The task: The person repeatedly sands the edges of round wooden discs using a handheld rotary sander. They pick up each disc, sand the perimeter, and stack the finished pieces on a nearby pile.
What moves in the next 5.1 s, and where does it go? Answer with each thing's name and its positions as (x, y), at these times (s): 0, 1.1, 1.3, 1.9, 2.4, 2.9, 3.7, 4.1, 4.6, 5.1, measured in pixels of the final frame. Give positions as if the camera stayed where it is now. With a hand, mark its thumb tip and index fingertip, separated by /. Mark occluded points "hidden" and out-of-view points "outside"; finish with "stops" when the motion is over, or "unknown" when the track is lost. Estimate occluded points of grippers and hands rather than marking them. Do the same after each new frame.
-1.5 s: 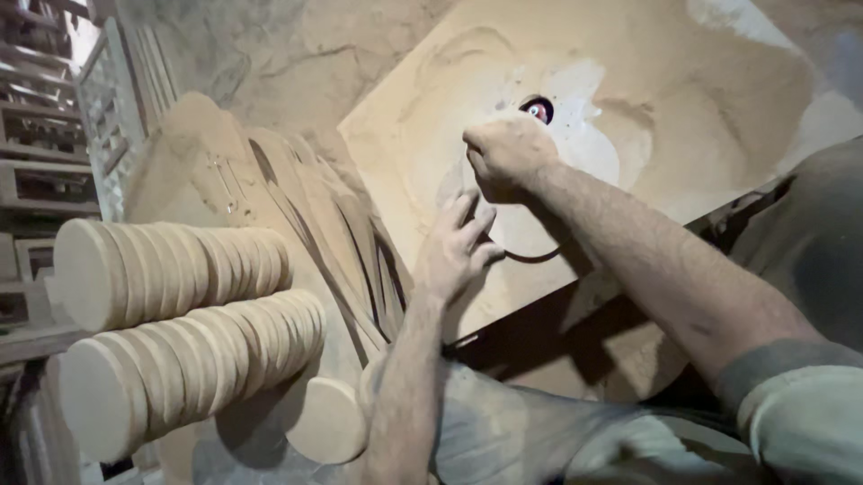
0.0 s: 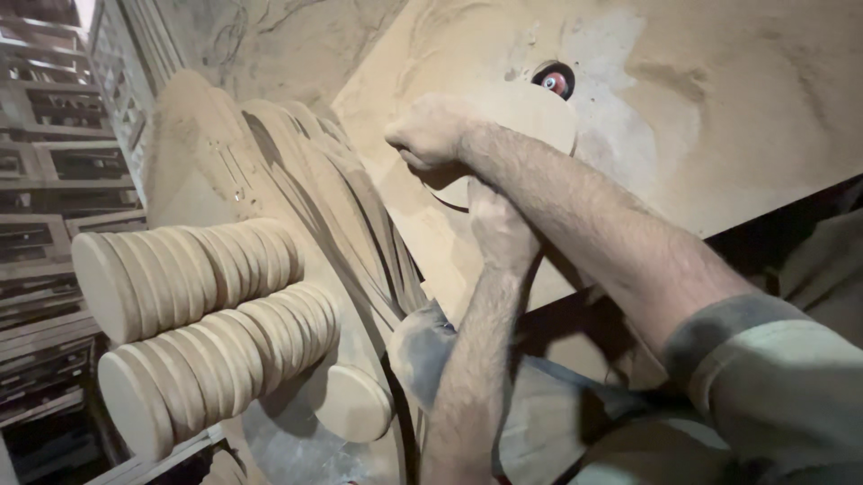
oval wooden disc: (502, 145) (514, 106) (516, 107) (498, 112) (489, 115) (513, 143) (510, 130) (506, 123) (508, 147) (528, 143)
left hand: (544, 188)/(527, 170) (507, 181)/(463, 84) (515, 167)/(463, 97) (531, 160)/(469, 119) (530, 149)/(469, 120) (545, 182)/(498, 155) (530, 158)/(484, 116) (517, 136)/(482, 126) (533, 176)/(490, 156) (528, 226)/(494, 168)
right hand: (407, 150)/(409, 147) (468, 101)/(476, 101) (462, 100)/(471, 98) (449, 96)/(459, 90) (435, 82)/(446, 80) (466, 112)/(476, 111) (453, 98)/(464, 94) (429, 79)/(442, 80) (448, 107)/(454, 103) (475, 100)/(481, 100)

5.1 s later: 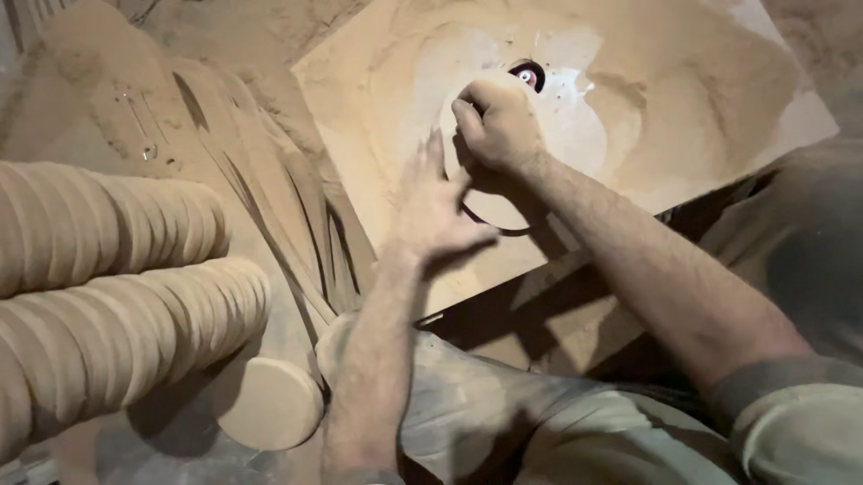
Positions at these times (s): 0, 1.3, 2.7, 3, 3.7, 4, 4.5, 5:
oval wooden disc: (502, 154) (508, 138) (515, 145) (513, 134) (490, 124) (490, 116) (492, 122) (483, 124)
left hand: (491, 230)/(466, 173) (516, 200)/(476, 144) (535, 208)/(487, 186) (517, 184)/(481, 156) (502, 165)/(471, 138) (513, 183)/(484, 146) (516, 201)/(490, 159) (439, 115)/(429, 87)
right hand: (461, 105)/(466, 106) (468, 111)/(468, 113) (457, 123)/(460, 123) (470, 98)/(476, 106) (438, 71)/(444, 69) (429, 71)/(434, 72) (435, 78)/(436, 74) (454, 91)/(456, 90)

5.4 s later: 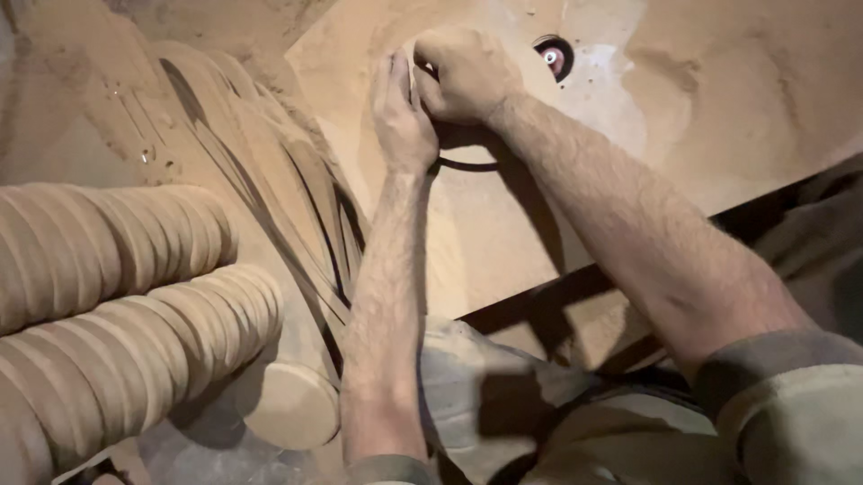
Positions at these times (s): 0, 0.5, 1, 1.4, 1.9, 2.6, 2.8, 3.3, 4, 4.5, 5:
oval wooden disc: (472, 97) (492, 99) (483, 172) (438, 369) outside (210, 482) (216, 465) outside (74, 278) hidden hidden
oval wooden disc: (289, 404) (289, 404) (289, 404) (289, 404) (289, 404) (235, 463) (255, 464) outside (122, 244) hidden hidden
left hand: (410, 79)/(406, 53) (451, 152)/(410, 125) (552, 306)/(503, 235) (475, 361)/(462, 338) outside (179, 450)/(194, 435) (189, 443)/(199, 425) outside (361, 270)/(359, 260) (400, 275)/(372, 249) (389, 315)/(332, 283)
right hand: (418, 65)/(422, 62) (413, 67)/(418, 62) (392, 107)/(391, 98) (414, 238)/(409, 227) (446, 375)/(426, 359) (243, 413)/(256, 402) (246, 416)/(250, 391) (279, 472)/(269, 437) (84, 239)/(77, 242) (19, 242)/(56, 228) (169, 343)/(182, 343)

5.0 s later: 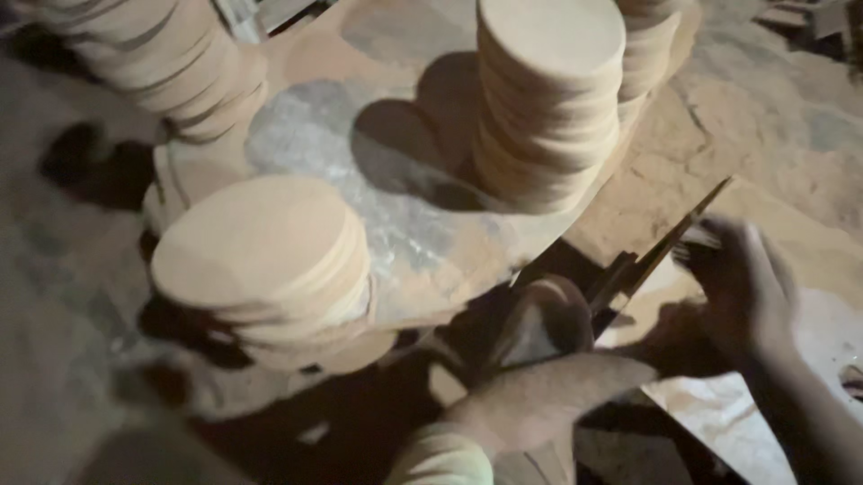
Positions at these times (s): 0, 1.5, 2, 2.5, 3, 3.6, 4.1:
oval wooden disc: (248, 240) (270, 245) (703, 370) (796, 458) outside outside outside
left hand: (763, 413)/(749, 338) (243, 267)/(232, 244) (660, 309)/(657, 317) (740, 400)/(728, 378) (788, 465)/outside (840, 460)/outside (853, 460)/outside
right hand: (750, 232)/(708, 222) (662, 469)/(673, 432) outside/(829, 484) outside outside outside outside

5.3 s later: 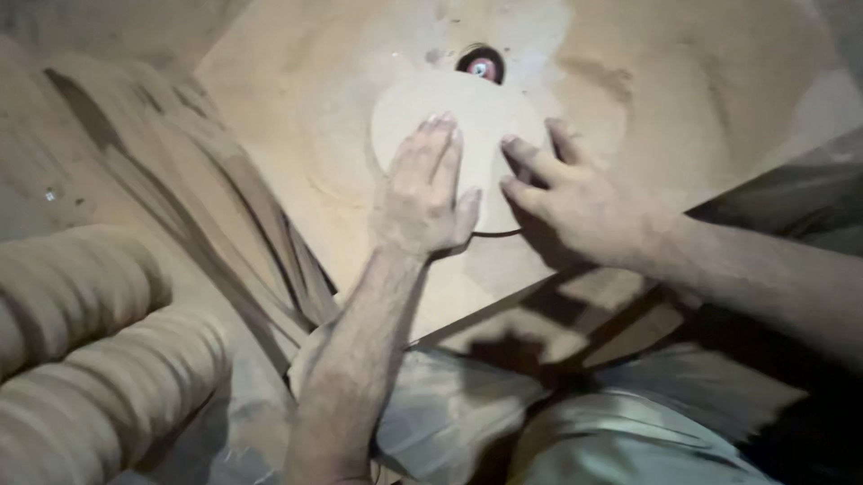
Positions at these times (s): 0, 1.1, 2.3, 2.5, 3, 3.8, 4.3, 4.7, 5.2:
oval wooden disc: (461, 154) (451, 156) (425, 165) (440, 158) (437, 156) (434, 165) (453, 155) (451, 146) (464, 159)
left hand: (471, 196)/(452, 133) (477, 186)/(428, 137) (484, 202)/(444, 143) (479, 205)/(451, 141) (437, 244)/(426, 142) (473, 228)/(429, 146) (480, 190)/(441, 136) (481, 178)/(436, 135) (491, 230)/(440, 160)
right hand: (543, 208)/(506, 180) (546, 201)/(500, 168) (498, 172)/(458, 149) (498, 177)/(462, 147) (498, 181)/(466, 153) (496, 177)/(464, 148) (535, 244)/(485, 172) (519, 229)/(499, 192) (555, 244)/(519, 198)

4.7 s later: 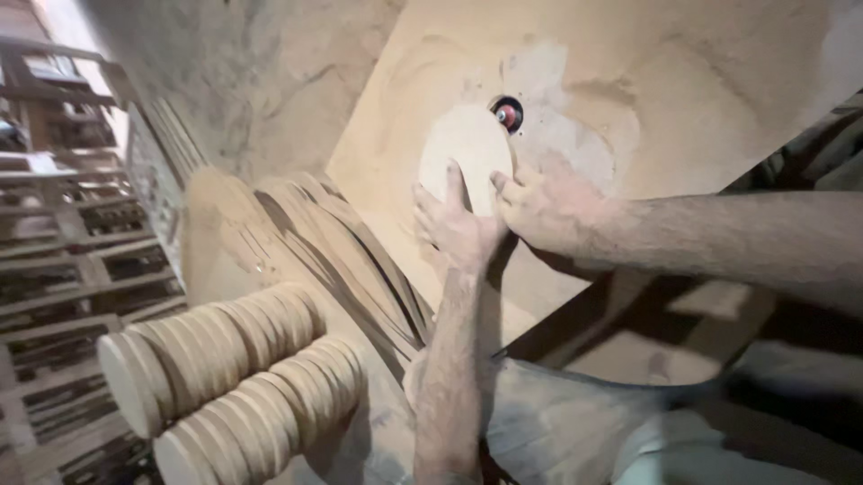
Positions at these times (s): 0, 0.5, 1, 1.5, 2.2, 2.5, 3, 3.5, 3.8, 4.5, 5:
oval wooden disc: (465, 170) (477, 177) (478, 196) (487, 178) (481, 163) (473, 163) (464, 167) (478, 148) (459, 131) (463, 149) (470, 150)
left hand: (498, 188)/(453, 164) (517, 229)/(462, 182) (502, 235)/(470, 181) (519, 203)/(475, 164) (505, 171)/(462, 155) (495, 165)/(452, 154) (484, 164)/(443, 156) (500, 157)/(453, 140) (494, 203)/(456, 135) (538, 171)/(468, 139) (541, 155)/(469, 139)
right hand: (539, 223)/(515, 196) (572, 228)/(531, 197) (569, 225)/(518, 187) (574, 228)/(536, 202) (549, 238)/(533, 216) (542, 232)/(525, 208) (537, 225)/(522, 209) (545, 190)/(522, 174) (560, 147)/(516, 138) (555, 115)/(516, 128) (540, 106)/(512, 121)

